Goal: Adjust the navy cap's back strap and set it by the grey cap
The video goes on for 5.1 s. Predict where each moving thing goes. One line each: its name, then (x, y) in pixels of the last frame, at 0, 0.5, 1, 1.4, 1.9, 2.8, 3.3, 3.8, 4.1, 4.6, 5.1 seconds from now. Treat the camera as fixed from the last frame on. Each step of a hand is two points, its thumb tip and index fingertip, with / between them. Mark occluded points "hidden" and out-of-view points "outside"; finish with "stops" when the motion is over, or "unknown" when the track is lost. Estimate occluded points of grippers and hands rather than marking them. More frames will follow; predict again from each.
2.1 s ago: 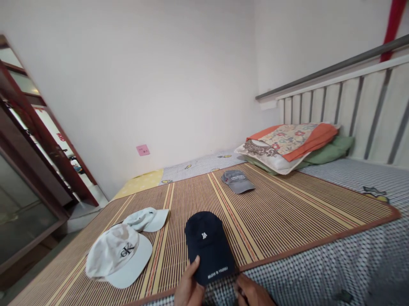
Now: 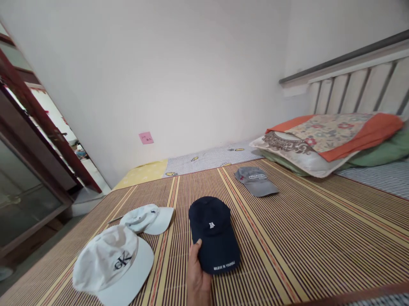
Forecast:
navy baseball cap: (213, 234) (211, 232) (213, 228) (212, 230) (207, 227) (213, 225) (214, 220) (214, 218) (214, 219) (209, 222) (210, 223)
left hand: (202, 239)/(200, 235) (198, 245)/(194, 233) (199, 241)/(195, 227) (196, 242)/(193, 230) (195, 242)/(192, 230) (199, 238)/(199, 228) (215, 247)/(208, 232) (207, 239)/(209, 238) (208, 239)/(210, 235) (198, 234)/(199, 227) (194, 235)/(199, 227)

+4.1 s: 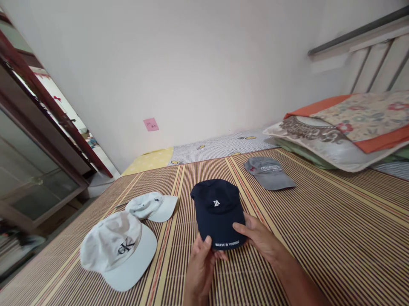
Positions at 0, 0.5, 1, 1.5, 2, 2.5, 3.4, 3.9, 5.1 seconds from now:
navy baseball cap: (219, 213) (213, 216) (214, 217) (218, 215) (218, 214) (219, 213) (219, 215) (220, 226) (222, 231)
left hand: (211, 235)/(214, 229) (201, 228)/(202, 220) (196, 228)/(202, 219) (210, 233)/(213, 228) (208, 230)/(209, 223) (208, 230)/(205, 224) (210, 229)/(208, 221) (211, 233)/(209, 222) (209, 232)/(200, 222)
right hand: (232, 223)/(226, 215) (226, 239)/(220, 221) (227, 241)/(221, 223) (230, 221)/(226, 217) (232, 222)/(225, 215) (233, 222)/(228, 214) (231, 221)/(232, 219) (236, 228)/(229, 223) (232, 222)/(230, 213)

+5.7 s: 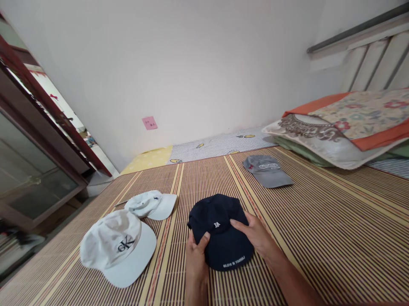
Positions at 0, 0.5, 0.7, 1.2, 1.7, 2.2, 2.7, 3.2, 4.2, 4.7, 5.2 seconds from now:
navy baseball cap: (220, 229) (220, 230) (220, 231) (219, 216) (225, 239) (228, 245) stops
left hand: (208, 230)/(198, 217) (208, 230)/(198, 218) (209, 230)/(202, 218) (204, 231)/(197, 215) (210, 234)/(207, 227) (215, 251)/(213, 249) (216, 252)/(220, 255) (209, 265)/(213, 262) (211, 245)/(211, 246) (209, 247)/(211, 252) (201, 245)/(206, 253)
right hand: (230, 219)/(227, 211) (229, 218)/(228, 211) (231, 219)/(226, 214) (241, 224)/(233, 207) (245, 226)/(232, 220) (231, 228)/(225, 228) (232, 252)/(224, 249) (241, 246)/(234, 240) (231, 239)/(228, 235) (219, 242)/(215, 246) (219, 226)/(220, 230)

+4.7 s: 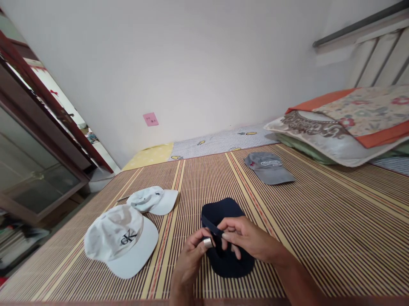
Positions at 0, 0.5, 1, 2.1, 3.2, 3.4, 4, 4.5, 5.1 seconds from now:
left hand: (210, 241)/(213, 246) (203, 239)/(207, 247) (204, 239)/(207, 245) (207, 230)/(208, 245) (212, 236)/(212, 239) (212, 234)/(214, 240) (213, 234)/(214, 239) (217, 237)/(214, 245) (221, 238)/(217, 248)
right hand: (221, 236)/(217, 240) (221, 220)/(221, 225) (220, 232)/(221, 239) (226, 237)/(228, 244) (223, 235)/(226, 240) (222, 236)/(224, 240) (229, 232)/(235, 242) (228, 226)/(229, 242) (234, 241)/(235, 245)

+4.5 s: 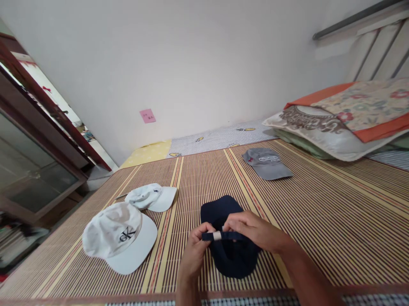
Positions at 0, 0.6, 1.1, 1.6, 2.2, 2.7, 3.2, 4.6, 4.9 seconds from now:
left hand: (216, 233)/(212, 240) (219, 233)/(215, 243) (221, 234)/(218, 244) (204, 225)/(222, 233) (217, 240)/(210, 236) (213, 230)/(213, 242) (215, 229)/(212, 237) (209, 229)/(208, 227) (204, 227)/(203, 226)
right hand: (226, 221)/(227, 237) (232, 236)/(233, 240) (229, 234)/(233, 238) (230, 233)/(233, 236) (248, 245)/(245, 240) (243, 223)/(242, 225) (242, 220)/(241, 221) (242, 216)/(237, 221) (241, 220)/(236, 223)

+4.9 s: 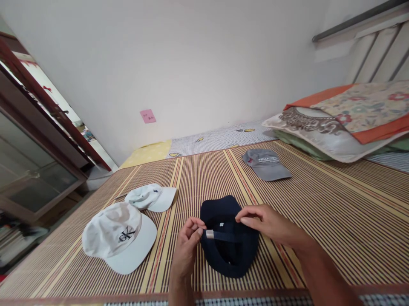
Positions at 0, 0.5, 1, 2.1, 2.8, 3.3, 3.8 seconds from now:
navy baseball cap: (229, 236) (228, 236) (227, 234) (215, 230) (240, 231) (214, 243) (211, 245)
left hand: (203, 227)/(202, 227) (214, 239)/(217, 240) (207, 232)/(210, 234) (187, 219)/(187, 220) (184, 227)/(199, 224) unknown
right hand: (240, 220)/(235, 223) (236, 236)/(231, 235) (237, 221)/(233, 222) (240, 231)/(236, 234) (257, 204)/(248, 198) (233, 203)/(227, 202) (231, 204)/(224, 203)

